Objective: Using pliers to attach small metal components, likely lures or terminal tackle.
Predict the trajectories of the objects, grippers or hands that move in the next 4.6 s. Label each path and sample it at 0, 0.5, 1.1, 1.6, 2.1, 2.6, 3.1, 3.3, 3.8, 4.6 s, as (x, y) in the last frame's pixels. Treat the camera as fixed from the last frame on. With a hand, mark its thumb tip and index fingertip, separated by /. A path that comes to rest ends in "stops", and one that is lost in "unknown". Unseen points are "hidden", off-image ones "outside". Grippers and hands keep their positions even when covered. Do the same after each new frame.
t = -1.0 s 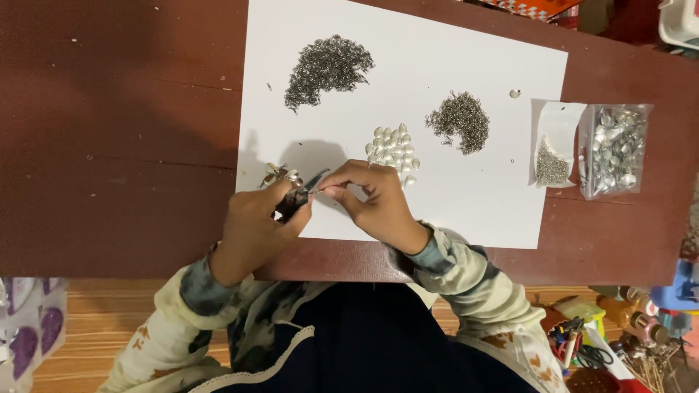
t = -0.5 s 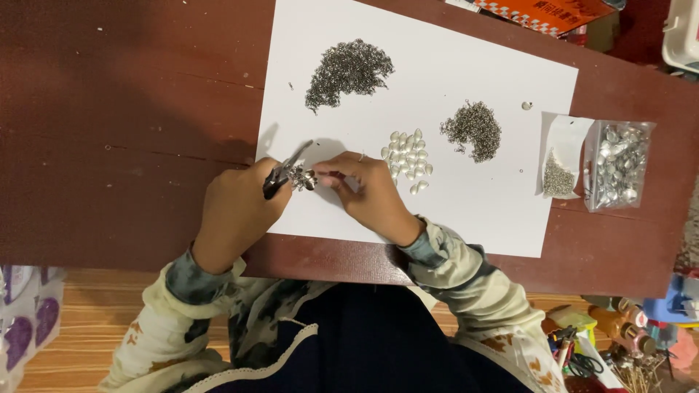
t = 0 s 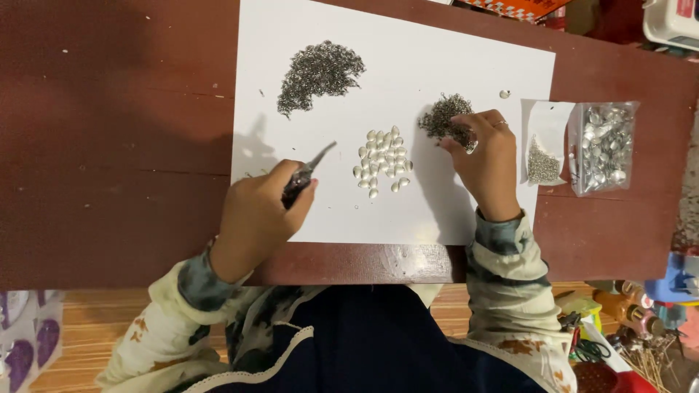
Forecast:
black-handled pliers: (303, 176) (396, 184) (380, 172) (405, 191) (406, 198) (407, 198) (405, 202) (403, 201) (405, 197) (399, 199)
small metal ring component: hidden hidden (478, 130) (433, 174) (434, 183) (434, 183) (433, 185) (431, 185) stops
left hand: (308, 184)/(302, 179) (395, 196)/(385, 192) (384, 183)/(381, 178) (397, 202)/(409, 185) (399, 208)/(412, 189) (400, 208)/(413, 193) (400, 208)/(403, 217) (395, 207)/(403, 210) (398, 205)/(410, 197) (394, 206)/(396, 211)
right hand: (448, 139)/(457, 122) (459, 127)/(457, 129) (480, 130)/(482, 133) (436, 172)/(440, 171) (429, 184)/(433, 182) (424, 185)/(434, 184) (423, 189)/(433, 186) (424, 187)/(427, 182) (425, 185)/(426, 181) (418, 186)/(420, 182)

